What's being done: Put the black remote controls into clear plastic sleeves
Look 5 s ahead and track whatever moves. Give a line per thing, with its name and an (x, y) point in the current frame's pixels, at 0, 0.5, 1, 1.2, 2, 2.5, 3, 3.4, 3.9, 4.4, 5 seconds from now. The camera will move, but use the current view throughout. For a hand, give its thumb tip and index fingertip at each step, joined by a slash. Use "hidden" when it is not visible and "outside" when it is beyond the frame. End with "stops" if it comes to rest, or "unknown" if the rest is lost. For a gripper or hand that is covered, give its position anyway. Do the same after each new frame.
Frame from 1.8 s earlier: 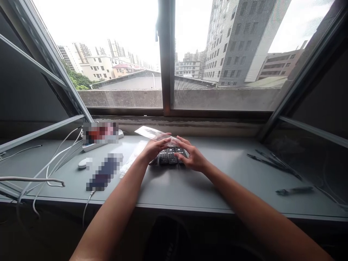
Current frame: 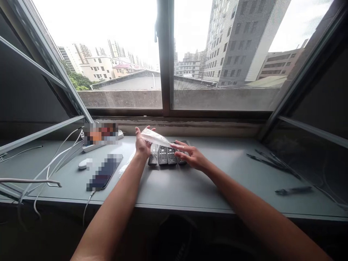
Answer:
clear plastic sleeve: (157, 138) (158, 137) (152, 134) (151, 134) (153, 135) (153, 135) (153, 135) (152, 135) (151, 135) (149, 135) (155, 134)
black remote control: (180, 154) (180, 154) (180, 154) (179, 153) (185, 141) (189, 142) (187, 142) (189, 148) (184, 137) (183, 138) (177, 143)
left hand: (139, 126)/(151, 127) (163, 134)/(166, 132) (148, 128)/(149, 129) (148, 128)/(148, 128) (149, 129)/(150, 129) (150, 129)/(151, 129) (150, 129)/(151, 130) (149, 129)/(150, 129) (146, 129)/(148, 130) (144, 130)/(145, 130) (162, 131)/(163, 129)
right hand: (175, 155)/(171, 146) (176, 154)/(170, 141) (178, 172)/(173, 155) (177, 166)/(173, 157) (187, 143)/(185, 139) (191, 136)/(186, 139) (189, 140)/(185, 140) (183, 147)/(185, 143) (184, 142)/(182, 137) (188, 138)/(187, 138) (185, 141)/(184, 143)

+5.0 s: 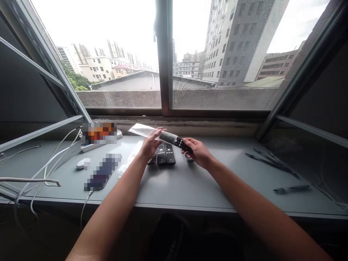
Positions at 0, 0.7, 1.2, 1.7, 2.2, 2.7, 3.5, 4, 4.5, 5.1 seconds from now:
clear plastic sleeve: (154, 133) (159, 134) (160, 134) (169, 138) (170, 138) (162, 135) (170, 142) (174, 140) stops
black remote control: (176, 141) (166, 139) (167, 137) (167, 137) (168, 137) (161, 134) (170, 143) (173, 142) stops
left hand: (160, 130)/(161, 129) (167, 135)/(167, 132) (158, 130)/(157, 131) (173, 140)/(174, 139) (166, 134)/(165, 135) (159, 131)/(159, 133) (168, 135)/(168, 138) (173, 140)/(178, 143) (174, 143)/(180, 145) (171, 136)/(172, 139)
right hand: (183, 140)/(182, 142) (180, 144)/(181, 143) (180, 147)/(181, 139) (177, 149)/(181, 149) (177, 146)/(183, 150) (183, 139)/(180, 145) (172, 161)/(171, 164) (175, 155)/(174, 160) (180, 146)/(182, 150) (178, 147)/(178, 137)

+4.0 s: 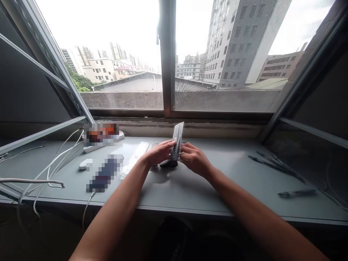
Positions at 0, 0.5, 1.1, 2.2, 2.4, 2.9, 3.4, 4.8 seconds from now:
clear plastic sleeve: (177, 142) (180, 144) (178, 143) (180, 153) stops
black remote control: (176, 144) (178, 146) (178, 144) (180, 153) stops
clear plastic sleeve: (134, 159) (134, 159) (134, 159) (134, 159) (133, 159) (148, 140) (179, 143) (165, 139)
left hand: (175, 142)/(180, 145) (177, 145)/(182, 146) (173, 138)/(174, 140) (166, 141)/(164, 140) (158, 141)/(151, 145) (154, 138)/(152, 130) (177, 141)/(179, 138) (167, 138)/(168, 138)
right hand: (177, 157)/(176, 162) (182, 148)/(184, 152) (181, 149)/(181, 139) (181, 154)/(180, 154) (181, 154)/(180, 154) (181, 153)/(181, 154) (175, 157)/(174, 154) (183, 148)/(178, 143)

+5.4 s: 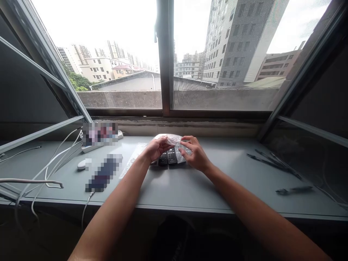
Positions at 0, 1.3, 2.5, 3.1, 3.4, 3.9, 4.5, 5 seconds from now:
clear plastic sleeve: (169, 140) (169, 138) (160, 136) (160, 136) (156, 136) (152, 136) stops
black remote control: (172, 156) (172, 156) (172, 156) (172, 156) (172, 156) (171, 152) (171, 152) (177, 147)
left hand: (168, 138)/(169, 138) (170, 135)/(175, 134) (146, 130)/(154, 128) (156, 127)/(162, 129) (156, 127)/(158, 129) (147, 128)/(150, 129) stops
right hand: (180, 149)/(176, 144) (175, 155)/(172, 139) (176, 155)/(172, 140) (182, 144)/(174, 137) (182, 144)/(174, 140) (172, 166)/(167, 160) (172, 164)/(167, 159) (181, 143)/(176, 145)

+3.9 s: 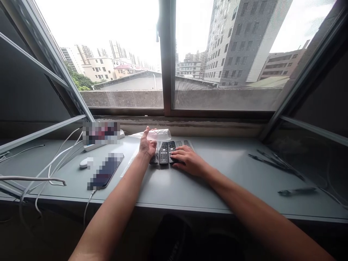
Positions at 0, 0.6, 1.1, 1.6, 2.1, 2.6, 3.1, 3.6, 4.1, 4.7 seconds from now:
black remote control: (172, 152) (173, 151) (178, 146) (189, 141) (191, 139) (190, 140) (186, 139) (186, 146) (183, 142) (181, 143)
right hand: (173, 165)/(169, 159) (173, 164)/(168, 158) (183, 143)/(178, 144) (187, 142)/(188, 139) (192, 136)/(188, 137) (192, 139)/(186, 139) (184, 144)/(183, 140) (181, 148)/(180, 142) (185, 141)/(183, 138) (185, 144)/(183, 140)

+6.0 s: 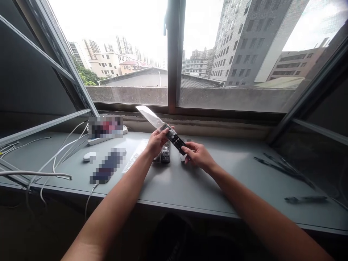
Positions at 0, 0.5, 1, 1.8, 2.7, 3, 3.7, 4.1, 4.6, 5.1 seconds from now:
clear plastic sleeve: (155, 121) (163, 124) (167, 126) (171, 133) (171, 136) (172, 137) (169, 137) (171, 138) (175, 141) (178, 139)
black remote control: (175, 139) (174, 138) (173, 136) (172, 136) (170, 135) (171, 136) (167, 135) (171, 139) (174, 143) (178, 142)
left hand: (169, 129)/(169, 126) (174, 136)/(176, 134) (176, 139)/(178, 137) (174, 137)/(176, 136) (173, 135)/(175, 136) (168, 131)/(168, 135) (166, 131)/(166, 134) (168, 130)/(170, 134) (174, 137)/(176, 139) (178, 143)/(185, 140)
right hand: (180, 147)/(181, 147) (179, 148)/(180, 140) (179, 148)/(179, 141) (179, 151)/(182, 146) (181, 148)/(184, 148) (183, 146)/(186, 147) (194, 136)/(184, 144) (178, 151)/(176, 156) (177, 157)/(176, 162) (184, 151)/(179, 157)

